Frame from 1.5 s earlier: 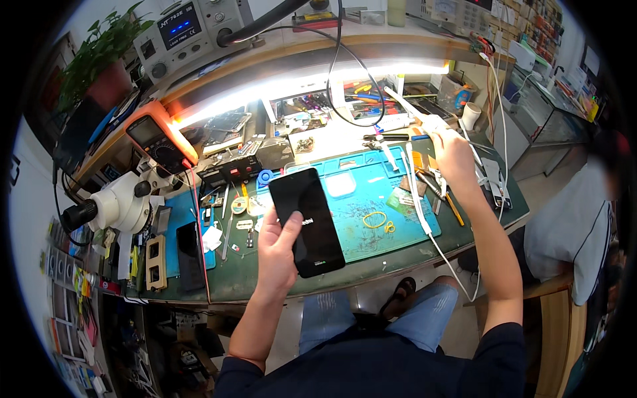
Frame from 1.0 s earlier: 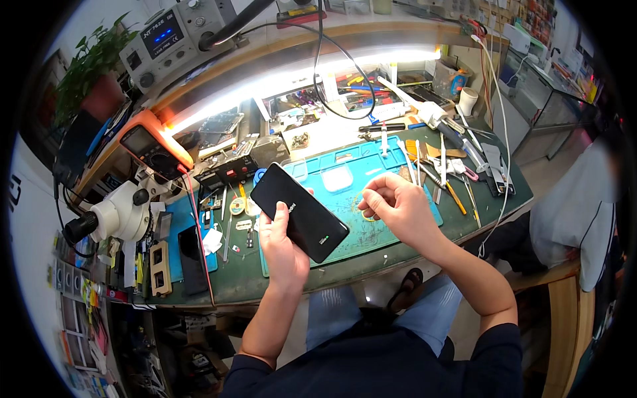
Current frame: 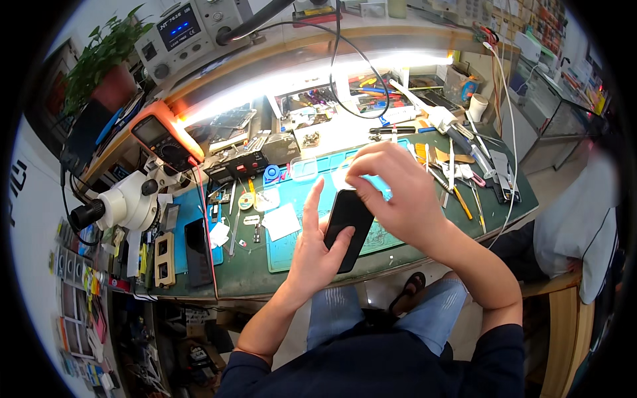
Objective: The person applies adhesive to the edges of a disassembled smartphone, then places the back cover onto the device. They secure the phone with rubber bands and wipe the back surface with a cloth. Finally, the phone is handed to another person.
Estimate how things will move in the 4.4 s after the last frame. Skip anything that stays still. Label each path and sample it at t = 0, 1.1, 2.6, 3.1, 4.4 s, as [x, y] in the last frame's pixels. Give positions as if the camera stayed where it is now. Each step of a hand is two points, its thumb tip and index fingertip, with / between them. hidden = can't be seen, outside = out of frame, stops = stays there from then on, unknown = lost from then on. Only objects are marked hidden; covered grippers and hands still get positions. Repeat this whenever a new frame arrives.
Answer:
smartphone with black screen and white back: [349, 227] [295, 216] [281, 228] [304, 229] [308, 233]
yellow rubber band: [343, 181] [353, 218] [325, 232] [306, 216] [308, 232]
left hand: [350, 231]/[317, 183] [278, 201]/[282, 177] [267, 203]/[286, 202] [304, 201]/[334, 190] [277, 216]/[322, 200]
right hand: [354, 181]/[359, 173] [425, 259]/[439, 264] [367, 268]/[378, 242] [304, 290]/[306, 245] [380, 204]/[386, 199]

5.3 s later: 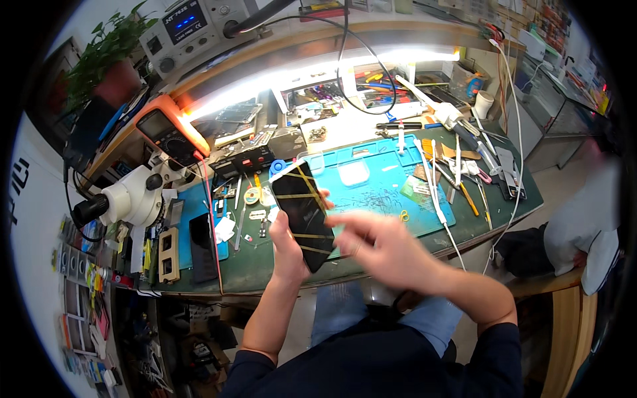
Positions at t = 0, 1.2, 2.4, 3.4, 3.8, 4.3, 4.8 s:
smartphone with black screen and white back: [304, 215] [285, 206] [295, 199] [349, 222] [339, 230] [333, 228] [333, 228]
yellow rubber band: [303, 215] hidden [295, 199] [351, 222] [339, 231] stops
yellow rubber band: [315, 195] hidden [302, 207] [353, 224] [342, 233] stops
left hand: [275, 205]/[315, 188] [281, 193]/[266, 170] [286, 186]/[282, 168] [226, 217]/[293, 200] [226, 235]/[254, 211] [264, 256]/[265, 222] [293, 254]/[291, 243]
right hand: [339, 245]/[330, 224] [351, 269]/[336, 259] [333, 268]/[326, 243] [369, 226]/[361, 215] [383, 226]/[382, 211] [461, 174]/[457, 162] [484, 167]/[483, 162]

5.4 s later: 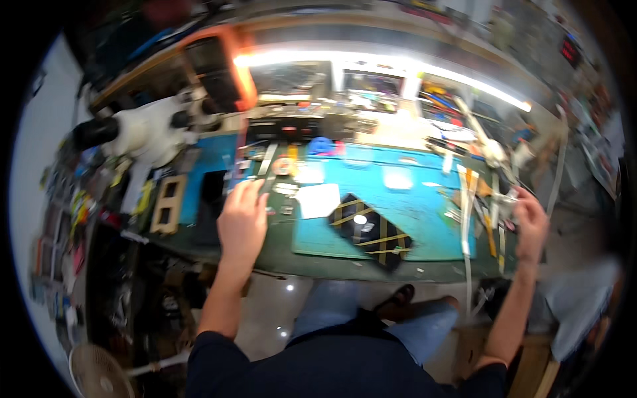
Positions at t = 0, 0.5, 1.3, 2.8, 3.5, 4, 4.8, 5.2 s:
stained crumpled wiping cloth: [509, 199] [405, 255] [443, 258] [436, 245] [424, 234] [402, 258] [375, 257] [348, 233]
small white squeeze bottle: hidden hidden hidden [317, 211] [276, 206] [286, 203] stops
left hand: [264, 197]/[261, 182] [400, 242]/[401, 233] [401, 139]/[388, 106] [326, 226]/[327, 196] [280, 218]/[266, 183] [310, 245]/[286, 207] [316, 244]/[312, 209] [312, 242]/[307, 207]
right hand: [519, 202]/[515, 202] [411, 246]/[414, 232] [448, 245]/[450, 236] [430, 252]/[430, 242] [432, 248]/[426, 233] [406, 280]/[403, 265] [389, 279]/[382, 260] [364, 255]/[355, 237]

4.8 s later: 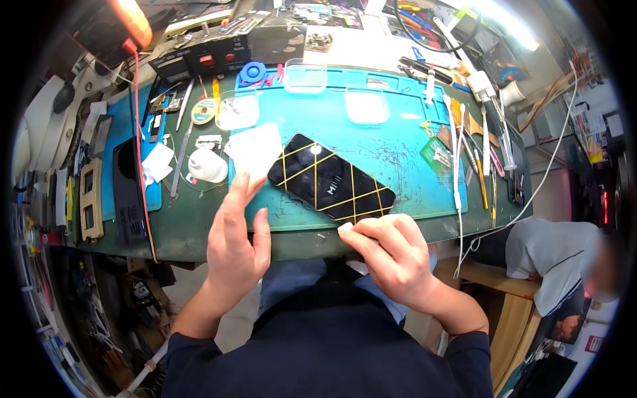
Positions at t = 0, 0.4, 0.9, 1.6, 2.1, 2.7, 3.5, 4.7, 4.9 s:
stained crumpled wiping cloth: [345, 229] [315, 200] [308, 179] [298, 151] [299, 153] [302, 169] [347, 179] [344, 149] [357, 153]
left hand: [261, 212]/[244, 169] [256, 211]/[237, 167] [254, 211]/[232, 170] [268, 215]/[270, 169] stops
right hand: [365, 249]/[355, 228] [329, 222]/[313, 200] [295, 165]/[283, 161] [308, 140]/[305, 135] [306, 145]/[307, 140] [308, 170]/[311, 164] [345, 185]/[346, 180] [329, 152]/[336, 144] [334, 156]/[339, 149]

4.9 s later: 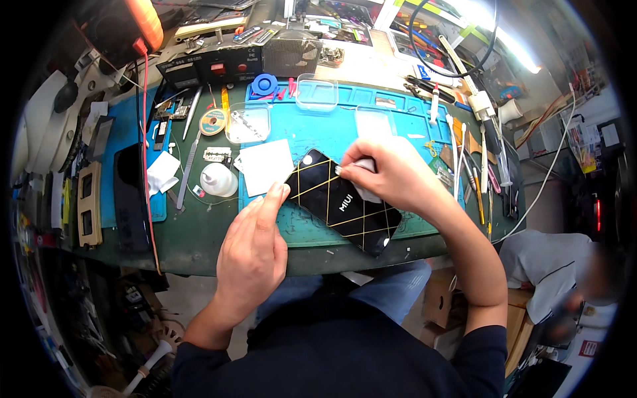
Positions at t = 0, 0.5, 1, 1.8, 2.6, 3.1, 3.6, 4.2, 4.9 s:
stained crumpled wiping cloth: [361, 169] [384, 191] [391, 203] [378, 211] [467, 164] [463, 170] stops
folded white wiping cloth: [163, 172] [163, 172] [163, 172] [163, 172] [163, 172] [157, 174] [277, 260] [359, 224] [329, 224]
left hand: [269, 229]/[278, 184] [267, 229]/[276, 184] [263, 227]/[274, 183] [263, 227]/[273, 182] [261, 242]/[258, 229] [143, 173]/[144, 166] [234, 245]/[241, 226] [233, 211]/[207, 175] [254, 232]/[279, 196]
right hand: [341, 173]/[346, 166] [377, 196]/[382, 189] [391, 206]/[396, 201] [380, 223]/[387, 220] [468, 138]/[467, 144] [456, 178]/[462, 141] [295, 276]/[288, 235] [350, 226]/[341, 209] [332, 221]/[313, 213]

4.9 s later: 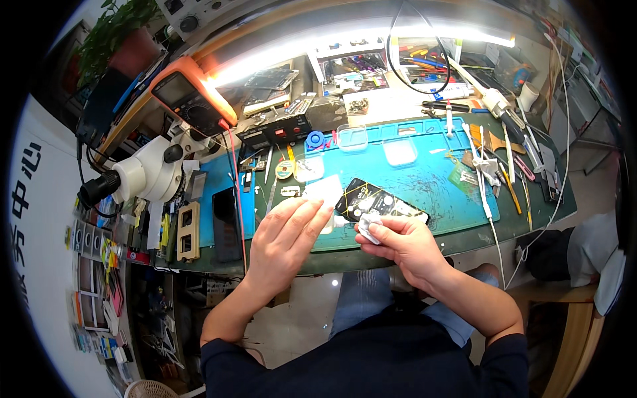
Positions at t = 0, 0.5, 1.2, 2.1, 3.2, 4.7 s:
smartphone with black screen and white back: [382, 208] [382, 208] [382, 208] [375, 210] [341, 215] [376, 243]
yellow rubber band: [380, 205] [380, 205] [380, 205] [368, 207] [343, 211] [379, 243]
yellow rubber band: [372, 200] [372, 200] [372, 200] [358, 202] [352, 217] [386, 249]
folded white wiping cloth: [369, 227] [366, 229] [407, 194] [380, 234] [360, 265] [396, 224]
left hand: [314, 233]/[326, 205] [310, 232]/[323, 206] [288, 213]/[275, 192] [355, 234]/[353, 175] [292, 203]/[359, 204] [328, 216]/[390, 217]
right hand: [372, 225]/[360, 223] [369, 226]/[358, 225] [415, 202]/[409, 194] [406, 227]/[391, 220] [369, 266]/[363, 257] [410, 237]/[402, 214]

